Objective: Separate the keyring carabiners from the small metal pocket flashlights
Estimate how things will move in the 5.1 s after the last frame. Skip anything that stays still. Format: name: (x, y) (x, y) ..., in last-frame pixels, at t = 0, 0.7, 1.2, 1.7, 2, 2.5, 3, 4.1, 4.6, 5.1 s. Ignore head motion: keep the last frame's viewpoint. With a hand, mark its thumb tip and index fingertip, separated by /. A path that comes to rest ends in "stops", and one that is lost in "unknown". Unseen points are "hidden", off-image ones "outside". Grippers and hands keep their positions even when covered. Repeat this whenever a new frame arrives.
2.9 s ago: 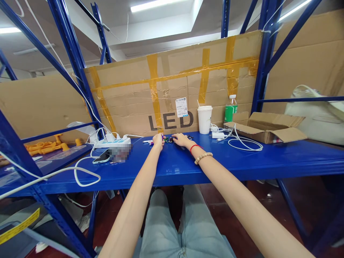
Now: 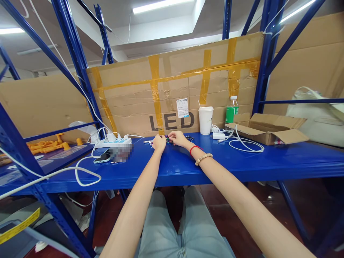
magenta-purple pocket flashlight: (168, 138) (169, 137) (169, 137) (170, 137) (171, 137) (169, 136) (170, 138) (170, 132) hidden hidden
left hand: (163, 135)/(163, 137) (163, 135)/(163, 135) (166, 135)/(166, 141) (165, 133)/(166, 138) (167, 134)/(168, 138) (163, 134)/(166, 139) (167, 135)/(168, 139) (166, 132)/(171, 138) (170, 137)/(172, 144) (170, 136)/(171, 138)
right hand: (169, 139)/(166, 138) (168, 137)/(167, 137) (169, 138)/(168, 137) (167, 139)/(166, 140) (169, 139)/(171, 143) (169, 138)/(165, 139) (169, 140)/(169, 142) (171, 132)/(167, 133) (175, 131)/(173, 131) (187, 136)/(186, 136)

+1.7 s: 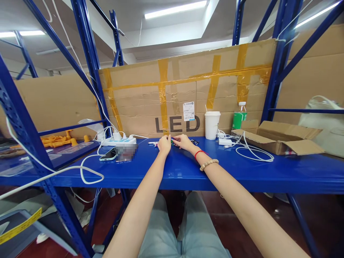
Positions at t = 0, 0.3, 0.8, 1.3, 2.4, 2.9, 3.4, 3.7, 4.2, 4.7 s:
black pocket flashlight: hidden hidden hidden hidden hidden hidden (176, 140) (175, 138) (176, 129) (175, 128)
left hand: (170, 135)/(171, 140) (172, 136)/(173, 140) (168, 136)/(170, 141) (172, 137)/(173, 142) (172, 134)/(176, 141) (175, 140)/(176, 147) (175, 139)/(176, 140) (176, 137)/(177, 138) (176, 129)/(179, 128) (177, 127)/(178, 128)
right hand: (172, 141)/(171, 142) (174, 142)/(176, 145) (174, 140)/(170, 141) (174, 143)/(173, 145) (176, 134)/(172, 135) (181, 134)/(178, 134) (192, 139)/(191, 140) (184, 132)/(184, 136) (177, 125)/(177, 127) (186, 132)/(186, 136)

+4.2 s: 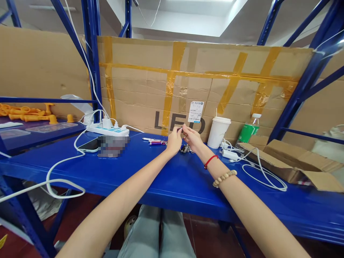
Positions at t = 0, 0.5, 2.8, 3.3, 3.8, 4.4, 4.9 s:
right hand: (182, 125)/(180, 127) (189, 134)/(188, 139) (187, 143)/(183, 140) (186, 144)/(181, 142) (181, 147)/(177, 143) (181, 149)/(177, 144) (179, 147)/(176, 148)

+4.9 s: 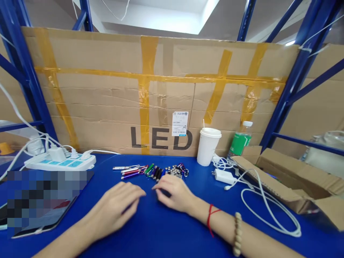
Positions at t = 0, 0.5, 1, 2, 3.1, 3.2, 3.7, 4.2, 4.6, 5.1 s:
violet-blue pocket flashlight: hidden hidden hidden hidden hidden hidden hidden (154, 182) (155, 191) (155, 190)
left hand: (135, 199)/(144, 194) (137, 180)/(135, 173) (139, 176)/(139, 172) (148, 180)/(153, 178) (151, 186)/(152, 185) (151, 187)/(152, 186) (152, 186)/(153, 186) (153, 188)/(156, 182) (155, 196)/(157, 187) (155, 195)/(155, 188)
right hand: (158, 190)/(153, 191) (154, 201)/(150, 202) (153, 188)/(148, 189) (154, 185)/(149, 179) (155, 190)/(155, 191) (155, 190)/(156, 193) (158, 185)/(158, 189) (158, 182)/(154, 178) (158, 181)/(153, 177) (179, 166)/(176, 161)

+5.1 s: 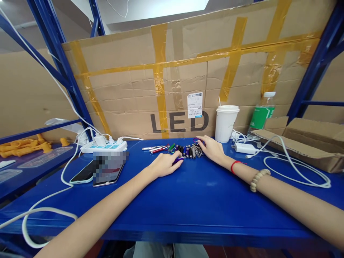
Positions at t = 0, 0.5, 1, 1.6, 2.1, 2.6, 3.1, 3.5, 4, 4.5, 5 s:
violet-blue pocket flashlight: (181, 158) (179, 157) (179, 156) (178, 154) (178, 153) (178, 156) (176, 154) (178, 153) (179, 153) (180, 153) (193, 142)
left hand: (182, 161)/(181, 157) (180, 159)/(178, 155) (180, 158)/(178, 153) (179, 157)/(178, 153) (179, 155)/(178, 152) (179, 158)/(178, 154) (178, 156)/(177, 151) (181, 156)/(180, 153) stops
right hand: (199, 140)/(196, 138) (201, 142)/(198, 140) (182, 148)/(180, 150) (180, 151)/(179, 154) (188, 144)/(186, 144) (197, 144)/(195, 143) (197, 147)/(194, 147) (181, 160)/(179, 157) (178, 162)/(176, 158) (181, 160)/(181, 158) (193, 144)/(192, 143)

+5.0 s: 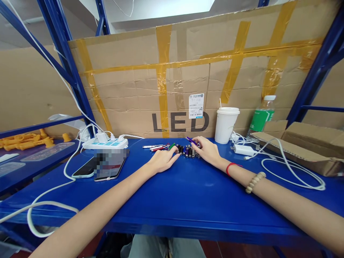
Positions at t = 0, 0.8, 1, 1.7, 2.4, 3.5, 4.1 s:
violet-blue pocket flashlight: (192, 142) (191, 144) (186, 148) hidden hidden hidden hidden
left hand: (179, 154)/(177, 153) (178, 156)/(182, 151) (178, 157)/(183, 152) (177, 156)/(179, 153) (163, 151)/(160, 148) (165, 150)/(163, 151) (179, 154)/(179, 155)
right hand: (192, 143)/(192, 142) (190, 145)/(185, 142) (187, 150)/(182, 146) (184, 155)/(178, 148) (185, 154)/(181, 153) (185, 154)/(181, 153) (180, 157)/(177, 156)

